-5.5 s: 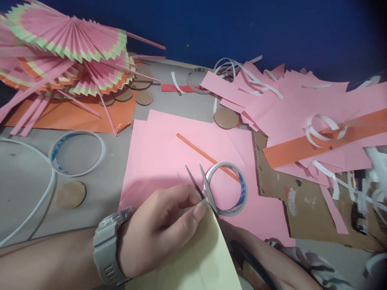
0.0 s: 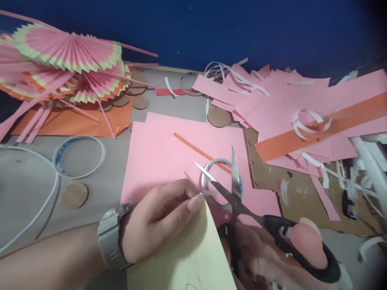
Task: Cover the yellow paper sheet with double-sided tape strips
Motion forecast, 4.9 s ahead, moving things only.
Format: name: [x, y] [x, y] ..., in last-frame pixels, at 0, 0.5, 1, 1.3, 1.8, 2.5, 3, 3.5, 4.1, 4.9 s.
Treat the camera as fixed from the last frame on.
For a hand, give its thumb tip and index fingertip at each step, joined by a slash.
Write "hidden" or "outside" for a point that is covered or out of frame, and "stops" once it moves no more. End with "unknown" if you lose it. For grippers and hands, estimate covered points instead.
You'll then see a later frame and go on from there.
black-handled scissors: [238, 207] [260, 219] [303, 187] [288, 159] [275, 148] stops
yellow paper sheet: [187, 259] [195, 270] [182, 267] [177, 266] [162, 283] [175, 261] [199, 234] [216, 192] [197, 195] [185, 206]
double-sided tape roll: [222, 183] [222, 183] [222, 183] [222, 183] [222, 183] [235, 188] [243, 189] [295, 148] [227, 182] [211, 194]
pink paper sheet: [175, 165] [175, 165] [175, 165] [175, 165] [175, 165] [174, 204] [185, 205] [174, 195] [174, 202] [173, 205]
thin orange paper strip: [202, 153] [202, 153] [202, 153] [202, 153] [202, 153] [188, 157] stops
left hand: [200, 197]/[194, 213] [207, 237]/[229, 227] [201, 214]/[211, 222] [201, 209]/[213, 205] [210, 233]/[200, 242] [221, 214]/[221, 161] [201, 167]/[207, 137] [186, 254]/[208, 217] [181, 242]/[196, 202] [165, 225]/[167, 210]
right hand: [295, 219]/[254, 272] [312, 225]/[234, 272] [296, 197]/[270, 194] [296, 172]/[306, 171] [284, 152]/[283, 153] [228, 203]/[224, 199] [235, 200]/[244, 212] [320, 173]/[282, 167] [239, 206]/[226, 199] [233, 225]/[215, 219]

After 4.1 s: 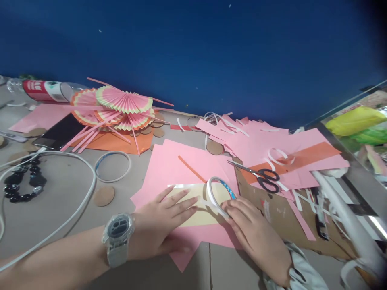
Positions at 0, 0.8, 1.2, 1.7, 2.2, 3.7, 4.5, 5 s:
yellow paper sheet: [198, 205] [190, 210] [189, 211] [195, 201] [191, 195] [191, 222] [186, 220] [185, 220]
double-sided tape roll: [221, 197] [209, 204] [212, 201] [224, 201] [221, 197] [219, 190] stops
pink paper sheet: [180, 209] [180, 209] [180, 209] [180, 209] [180, 209] [180, 230] [176, 223] [176, 223]
thin orange paper strip: [196, 173] [196, 173] [195, 173] [195, 173] [195, 173] [189, 183] stops
left hand: [184, 244]/[197, 210] [174, 222]/[175, 213] [171, 217]/[166, 225] [170, 217]/[165, 226] [172, 217]/[169, 224] [163, 263]/[178, 216] [164, 255]/[174, 209] [161, 249]/[171, 211]
right hand: [230, 215]/[221, 210] [225, 224]/[212, 223] [221, 225]/[211, 222] [222, 215]/[225, 217] [191, 216]/[189, 212] [187, 200]/[190, 207] [187, 198]/[187, 205] [187, 198]/[187, 205]

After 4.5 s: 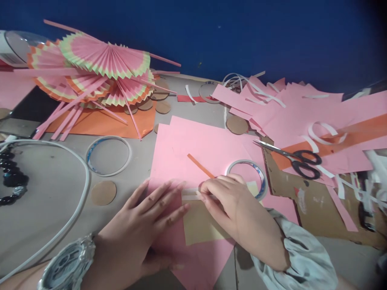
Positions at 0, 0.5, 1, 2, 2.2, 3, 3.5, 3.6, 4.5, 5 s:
left hand: [183, 258]/[191, 206] [179, 251]/[187, 206] [178, 243]/[187, 203] stops

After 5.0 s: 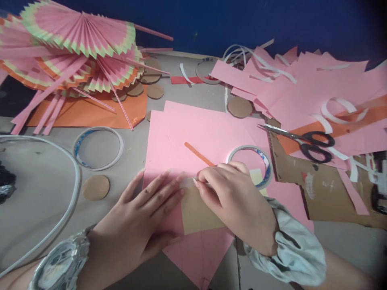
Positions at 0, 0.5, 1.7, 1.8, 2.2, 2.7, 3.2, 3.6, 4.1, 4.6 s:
yellow paper sheet: [204, 210] [205, 210] [204, 211] [203, 211] [202, 212] [204, 215] [213, 214] [215, 210] [221, 208] [223, 208]
thin orange paper strip: [206, 160] [206, 160] [206, 160] [206, 160] [206, 160] [208, 163] [202, 161] [207, 168] stops
left hand: [177, 232]/[184, 192] [178, 233]/[186, 192] [182, 239]/[187, 188] [185, 242]/[189, 184] [178, 235]/[180, 186] [198, 243]/[197, 182] [200, 250]/[197, 181] [201, 249]/[197, 181] [201, 246]/[197, 181] [200, 244]/[196, 181]
right hand: [203, 179]/[205, 188] [202, 180]/[205, 186] [202, 180]/[204, 187] [201, 180]/[204, 187] [198, 181]/[201, 188] [206, 181]/[204, 191] [216, 174]/[202, 145] [225, 171]/[210, 144] [243, 164]/[226, 143] [262, 170]/[239, 156]

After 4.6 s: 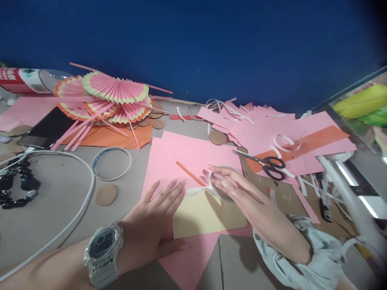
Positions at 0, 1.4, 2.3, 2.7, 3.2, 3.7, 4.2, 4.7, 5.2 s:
yellow paper sheet: [207, 213] [192, 215] [186, 216] [185, 217] [185, 218] [185, 217] [185, 217] stops
pink paper sheet: [186, 223] [166, 226] stops
thin orange paper strip: [193, 177] [178, 177] [175, 180] stops
left hand: [188, 244]/[187, 191] [170, 246]/[169, 192] [172, 252]/[172, 195] [171, 251]/[172, 197] [171, 248]/[172, 197] [170, 247]/[171, 198] [170, 253]/[178, 204] [172, 253]/[174, 203] [183, 253]/[182, 199]
right hand: [227, 180]/[215, 171] [223, 208]/[225, 194] [204, 196]/[204, 195] [200, 193]/[204, 199] stops

